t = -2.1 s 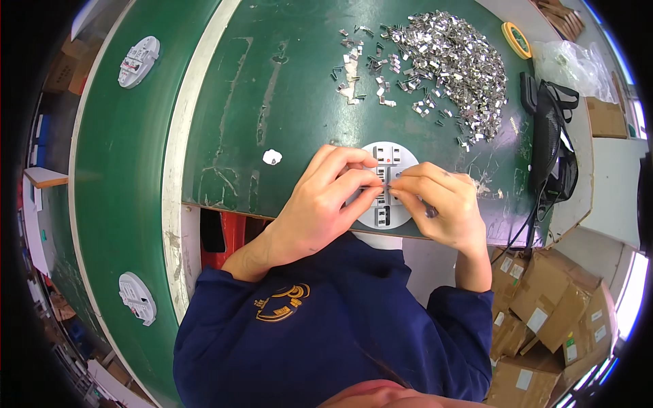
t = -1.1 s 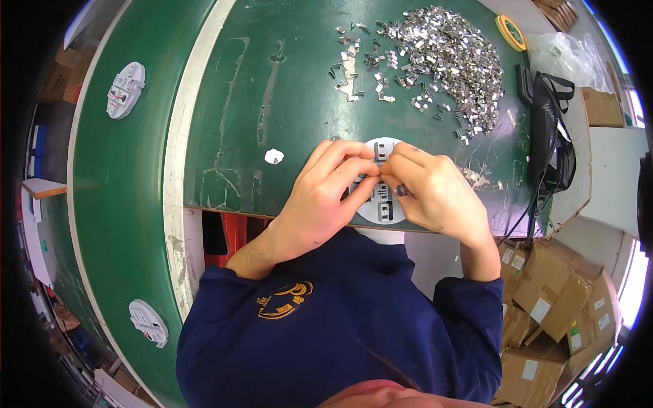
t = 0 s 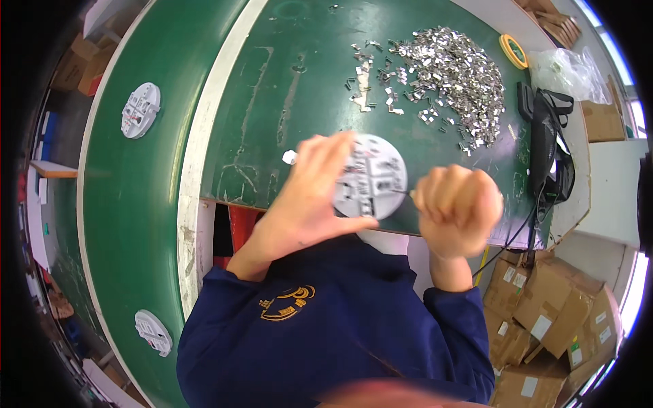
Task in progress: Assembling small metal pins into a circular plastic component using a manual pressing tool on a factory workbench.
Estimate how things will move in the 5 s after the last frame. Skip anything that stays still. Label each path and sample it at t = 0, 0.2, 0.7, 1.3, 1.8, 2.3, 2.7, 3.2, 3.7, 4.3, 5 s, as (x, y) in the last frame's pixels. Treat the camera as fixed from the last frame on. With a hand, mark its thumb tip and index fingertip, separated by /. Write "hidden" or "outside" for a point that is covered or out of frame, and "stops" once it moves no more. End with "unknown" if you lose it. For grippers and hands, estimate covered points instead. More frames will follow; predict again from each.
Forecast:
round white plastic housing: (366, 177) (224, 145) (156, 235) stops
round white plastic housing: (141, 110) (141, 110) (138, 118) (339, 115) (403, 174) (407, 186) (411, 185) (408, 185) (405, 188) (393, 182) (393, 181)
small screwdriver-like pressing tool: (416, 194) (443, 283) (477, 299) (487, 155) (465, 157) (452, 196) (444, 198) (440, 201) (450, 198) (449, 194) (446, 191)
small metal clip: hidden hidden hidden (459, 125) (423, 146) (407, 182) (408, 181) (407, 180) (410, 181) (405, 181) (403, 180)
left hand: (365, 218)/(351, 131) (248, 168)/(180, 131) (157, 117)/(117, 137) (329, 149)/(297, 64) (379, 219)/(391, 144) (385, 194)/(393, 175) (384, 187)/(389, 178) (382, 188)/(390, 174) (384, 196)/(391, 187) (392, 186)/(399, 177) (393, 194)/(395, 183)
right hand: (476, 185)/(453, 220) (481, 382)/(480, 375) (512, 385)/(509, 374) (466, 141)/(466, 131) (436, 149)/(436, 144) (419, 190)/(415, 183) (419, 187)/(417, 180) (415, 185)/(416, 178) (422, 186)/(421, 179) (417, 184)/(415, 177) (414, 185)/(413, 179)

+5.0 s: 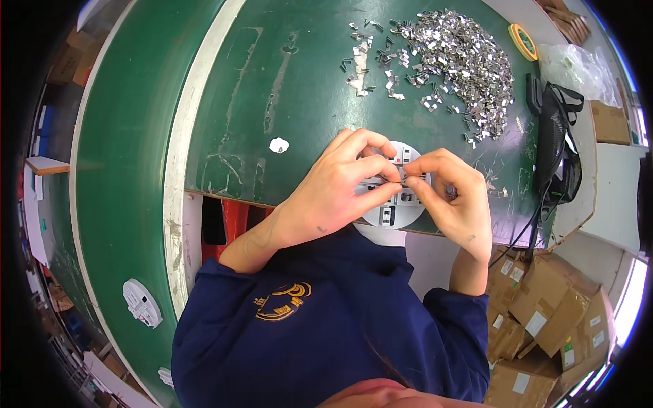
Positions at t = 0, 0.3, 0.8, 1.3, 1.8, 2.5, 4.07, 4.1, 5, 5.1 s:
small screwdriver-like pressing tool: (450, 191) (445, 196) (417, 209) (464, 194) (423, 187) (425, 105) (438, 226) (439, 223) (429, 201) (419, 201)
small metal clip: hidden hidden hidden hidden hidden (386, 89) (399, 189) (399, 189) (388, 181) (387, 180)
left hand: (390, 191)/(393, 180) (380, 183)/(385, 172) (375, 181)/(381, 170) (383, 208)/(388, 159) (387, 237)/(389, 147) (387, 235)/(386, 147) (383, 194)/(391, 184) (382, 194)/(390, 184) (376, 189)/(378, 177) (376, 189)/(378, 177)
right hand: (414, 182)/(414, 176) (409, 181)/(410, 174) (402, 182)/(399, 175) (421, 164)/(429, 188) (497, 124)/(463, 184) (390, 84)/(391, 88) (407, 196)/(410, 189) (408, 195)/(411, 187) (404, 190)/(402, 180) (400, 186)/(399, 182)

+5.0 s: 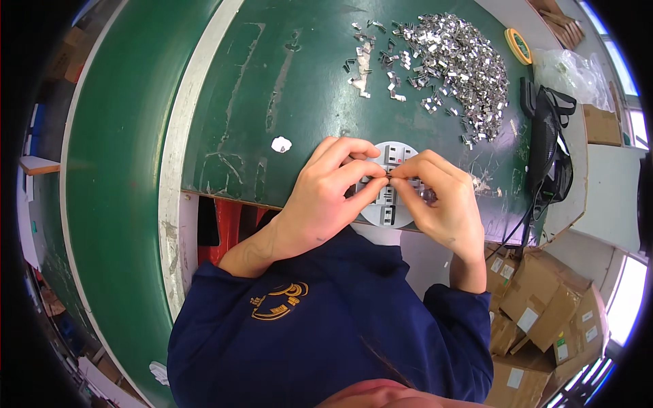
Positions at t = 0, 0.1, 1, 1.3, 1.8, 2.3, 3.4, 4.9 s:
round white plastic housing: (390, 185) (388, 185) (390, 183) (374, 179) (79, 175) (105, 188) stops
round white plastic housing: hidden hidden outside outside outside (184, 9) (396, 177) (395, 163)
small screwdriver-like pressing tool: (428, 196) (418, 196) (426, 188) (417, 189) (436, 194) (451, 141) (480, 181) (451, 182)
small metal clip: hidden hidden hidden hidden hidden hidden (444, 159) (407, 153)
left hand: (377, 184)/(379, 172) (377, 184)/(379, 172) (383, 226)/(397, 139) (372, 222)/(379, 133) (165, 100)/(113, 110) (212, 8)/(196, 6) (349, 203)/(355, 192) (375, 155)/(377, 152)
right hand: (404, 185)/(403, 176) (400, 181)/(399, 177) (474, 179)/(429, 205) (497, 195)/(456, 214) (495, 187)/(444, 185) (422, 129)/(420, 114) (440, 166)/(444, 154) (412, 169)/(410, 157)

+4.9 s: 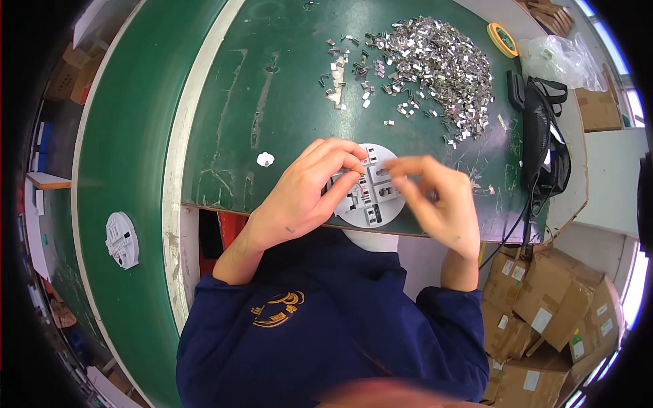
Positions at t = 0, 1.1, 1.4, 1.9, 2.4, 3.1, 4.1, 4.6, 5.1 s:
round white plastic housing: (368, 186) (358, 193) (357, 195) (358, 193) (364, 193) (362, 195) (368, 195) stops
small screwdriver-like pressing tool: (433, 195) (415, 188) (399, 205) (377, 211) (392, 182) (398, 178) (437, 209) (414, 241) (415, 216)
small metal clip: (386, 170) (365, 179) (359, 182) (354, 183) hidden hidden hidden hidden hidden
small metal clip: hidden hidden hidden hidden hidden hidden (391, 183) (380, 192) (375, 190)
left hand: (354, 176)/(356, 173) (352, 186)/(354, 178) (346, 188)/(348, 179) (344, 196)/(349, 176) (364, 239)/(360, 153) (362, 239)/(356, 153) (364, 200)/(368, 189) (367, 195)/(369, 188) (360, 197)/(361, 189)
right hand: (392, 185)/(389, 175) (375, 183)/(375, 175) (368, 187)/(369, 180) (370, 193)/(366, 188) (434, 131)/(425, 190) (399, 141)/(406, 190) (397, 192)/(398, 178) (387, 202)/(388, 195) (388, 195)/(385, 189)

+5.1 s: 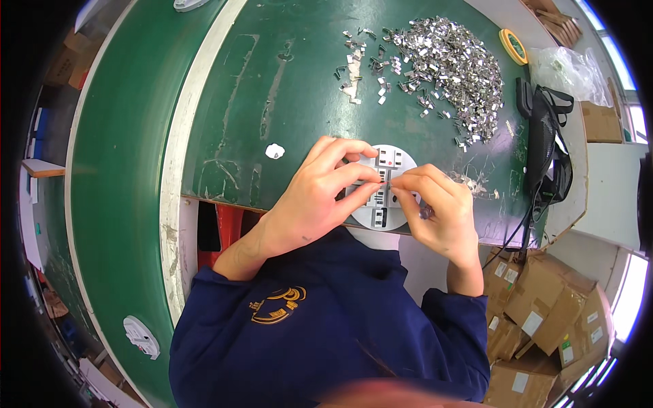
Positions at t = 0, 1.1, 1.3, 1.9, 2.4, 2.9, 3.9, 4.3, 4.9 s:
round white plastic housing: (381, 188) (369, 185) (366, 186) (369, 199) (375, 195) (334, 196) (115, 215) stops
round white plastic housing: (190, 3) (190, 3) (190, 3) (190, 3) (190, 3) (190, 3) (158, 54) (345, 119) (381, 187)
small screwdriver-like pressing tool: (426, 212) (416, 195) (419, 204) (475, 204) (401, 193) (422, 199) (372, 80) (469, 140) (472, 200)
left hand: (372, 190)/(374, 181) (366, 191)/(366, 181) (366, 191)/(365, 181) (375, 216)/(380, 168) (381, 240)/(388, 156) (349, 223)/(344, 132) (178, 43)/(139, 49) (345, 161)/(359, 79) (357, 217)/(381, 154)
right hand: (400, 190)/(398, 183) (396, 195)/(393, 185) (392, 193)/(394, 187) (428, 182)/(436, 210) (475, 185)/(439, 224) (492, 204)/(467, 229) (361, 84)/(363, 69) (441, 94)/(440, 92) (423, 190)/(424, 179)

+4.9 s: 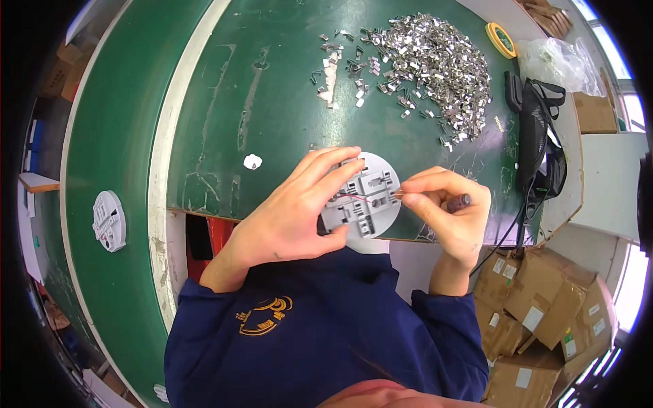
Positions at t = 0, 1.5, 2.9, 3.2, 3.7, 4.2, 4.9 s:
round white plastic housing: (359, 195) (352, 191) (339, 188) (339, 185) (339, 184) (342, 190) (345, 198)
small screwdriver-like pressing tool: (456, 203) (409, 192) (369, 204) (432, 176) (363, 182) (360, 178) (383, 178)
small metal clip: (397, 193) (363, 190) (348, 185) hidden hidden hidden hidden
left hand: (340, 224)/(360, 161) (347, 195)/(350, 187) (336, 190)/(339, 180) (343, 204)/(345, 167) (359, 238)/(350, 150) unknown
right hand: (404, 195)/(404, 184) (376, 189)/(375, 183) (370, 195)/(360, 185) (378, 161)/(389, 188) (447, 125)/(410, 187) (454, 127)/(409, 187) (402, 119)/(399, 179)

